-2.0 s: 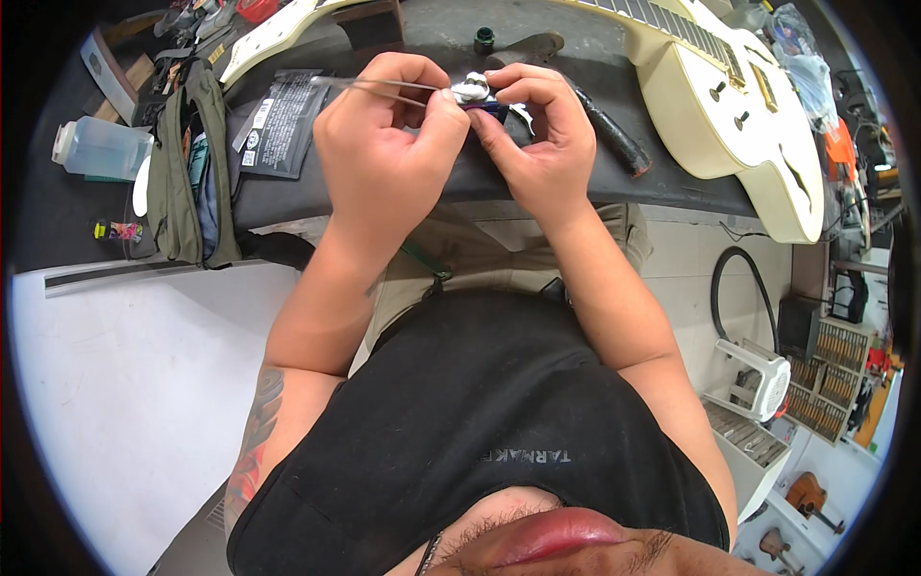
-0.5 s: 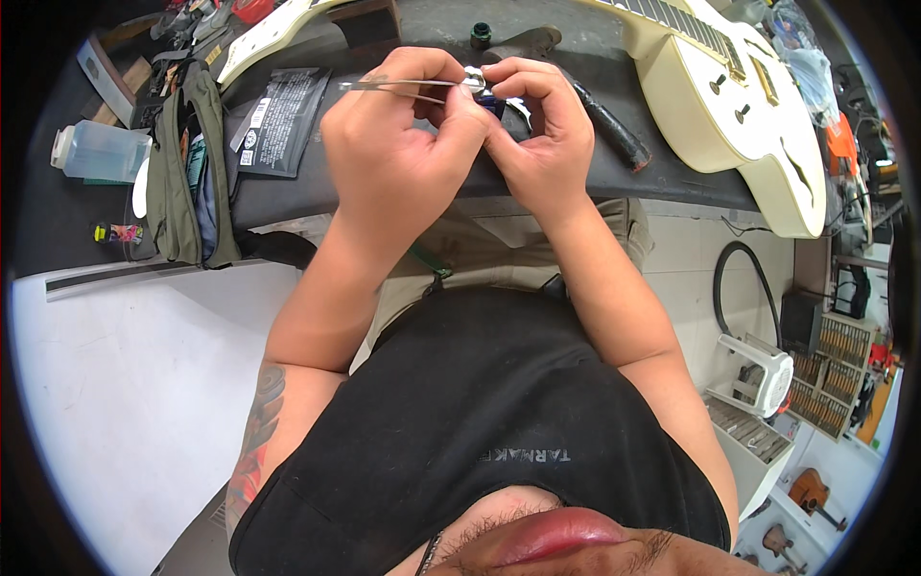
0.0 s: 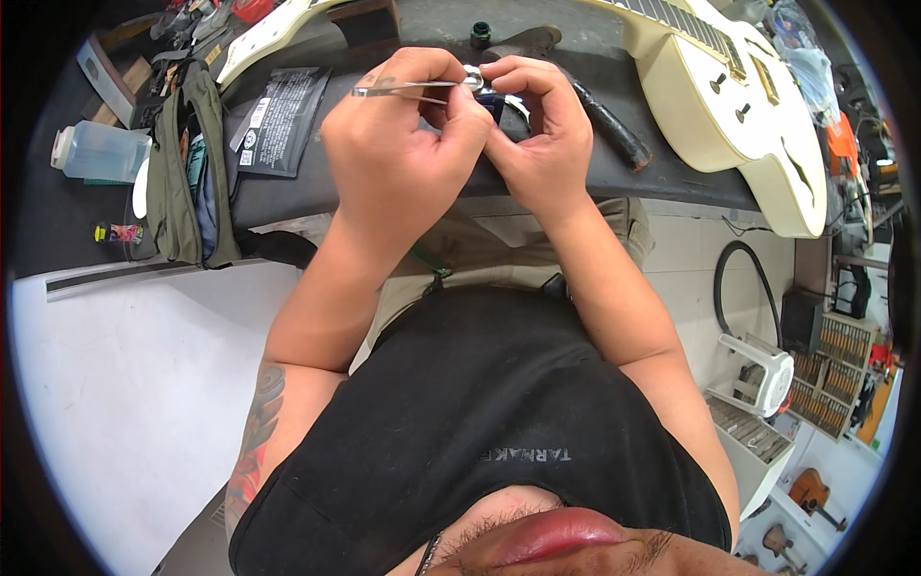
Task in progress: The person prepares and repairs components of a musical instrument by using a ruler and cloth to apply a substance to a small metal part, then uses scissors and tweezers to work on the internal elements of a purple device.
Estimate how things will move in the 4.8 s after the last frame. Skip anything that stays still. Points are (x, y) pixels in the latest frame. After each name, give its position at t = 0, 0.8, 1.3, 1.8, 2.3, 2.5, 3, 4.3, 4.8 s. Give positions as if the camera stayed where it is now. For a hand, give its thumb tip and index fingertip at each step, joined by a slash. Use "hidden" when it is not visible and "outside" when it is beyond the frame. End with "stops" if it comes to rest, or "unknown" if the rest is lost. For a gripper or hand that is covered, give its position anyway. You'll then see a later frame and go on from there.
metal tweezers: (409, 91) (399, 94) (373, 103) (358, 87) (348, 77) (359, 73) (363, 70) (370, 60) (369, 64)
purple vape device: (485, 98) (481, 100) (474, 103) (472, 105) stops
left hand: (458, 90)/(456, 81) (450, 94)/(450, 85) (426, 92)/(424, 80) (414, 83)/(411, 74) (392, 72)/(395, 63) (405, 75)/(408, 65) (410, 72)/(414, 61) (419, 69)/(422, 62) (423, 70)/(423, 63)
right hand: (469, 111)/(497, 85) (467, 113)/(495, 84) (466, 114)/(495, 85) (461, 116)/(478, 75) (465, 111)/(462, 96) (467, 113)/(465, 99) (467, 115)/(467, 102) stops

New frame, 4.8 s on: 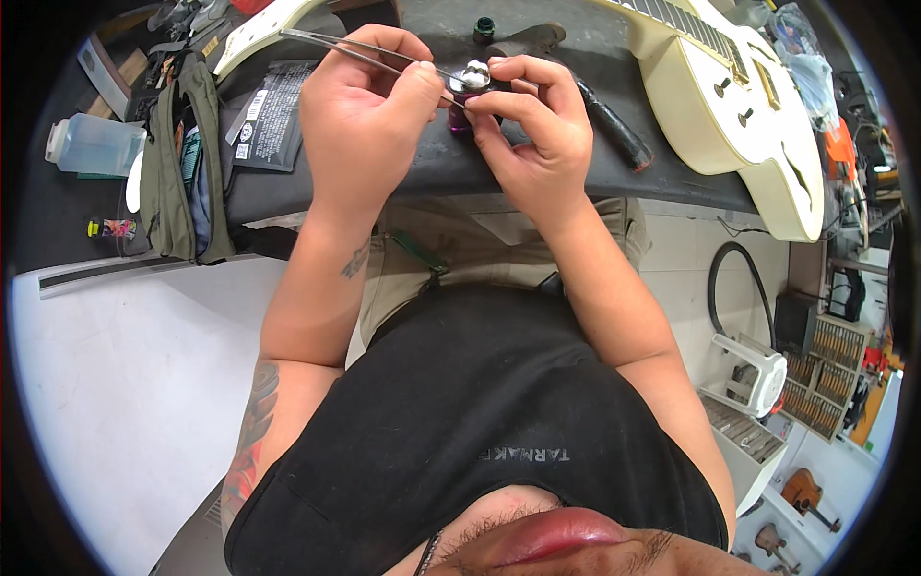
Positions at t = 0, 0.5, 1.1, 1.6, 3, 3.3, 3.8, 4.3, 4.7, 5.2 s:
metal tweezers: (371, 56) (362, 54) (357, 49) (371, 49) (348, 60) (371, 97) (388, 78) (359, 54) (363, 50) (376, 46)
purple vape device: (469, 102) (468, 101) (468, 102) (469, 102) (489, 93) (485, 94) stops
left hand: (427, 64)/(427, 56) (418, 61)/(416, 55) (409, 59)/(412, 50) (422, 57)/(428, 48) (382, 57)/(389, 51) (424, 90)/(423, 76) (439, 84)/(439, 71) (413, 58)/(414, 42) (398, 52)/(404, 35) (414, 48)/(420, 37)
right hand: (473, 108)/(475, 103) (474, 107)/(481, 101) (473, 108)/(482, 102) (473, 110)/(482, 101) (471, 105)/(504, 61) (457, 110)/(485, 50) (458, 110)/(480, 57) (463, 108)/(479, 59) (487, 95)/(490, 49) (490, 92)/(490, 44)

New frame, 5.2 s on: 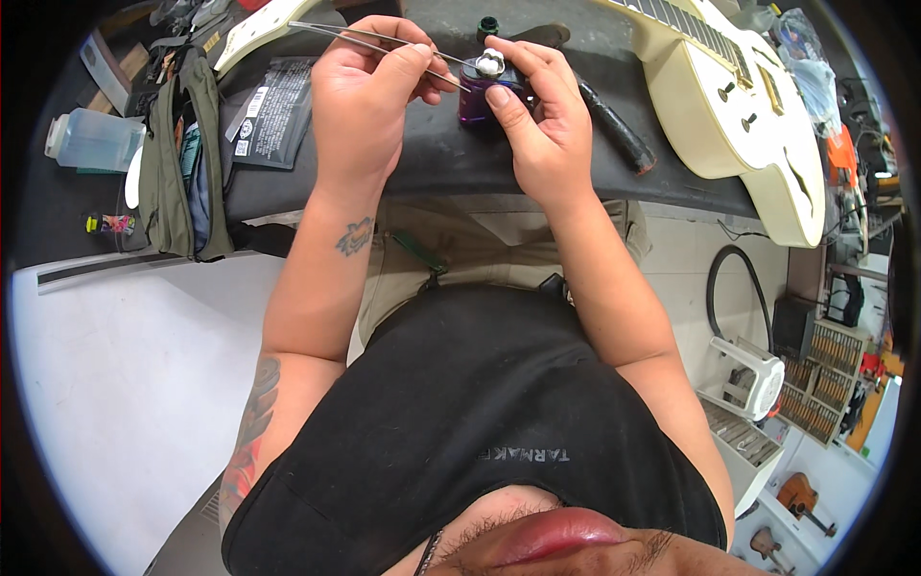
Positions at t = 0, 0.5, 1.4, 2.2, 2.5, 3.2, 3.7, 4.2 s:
left hand: (417, 46)/(424, 35) (413, 43)/(420, 30) (427, 51)/(433, 36) (450, 57)/(454, 40) (448, 60)/(448, 46) (441, 56)/(442, 46) (427, 49)/(434, 37) (417, 51)/(423, 38)

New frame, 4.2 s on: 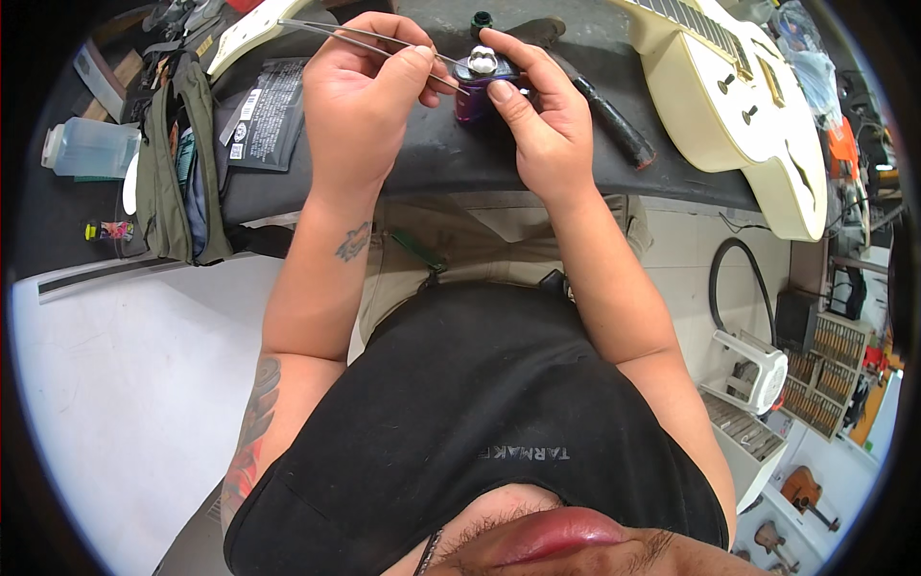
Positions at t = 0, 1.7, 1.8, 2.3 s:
metal tweezers: (370, 40) (349, 53) (349, 53) (383, 43)
left hand: (408, 49)/(415, 35) (380, 45)/(388, 39) (381, 46)/(389, 40) (435, 47)/(441, 33)
right hand: (493, 88)/(484, 42) (466, 101)/(510, 44) (469, 102)/(507, 43) (475, 104)/(494, 42)

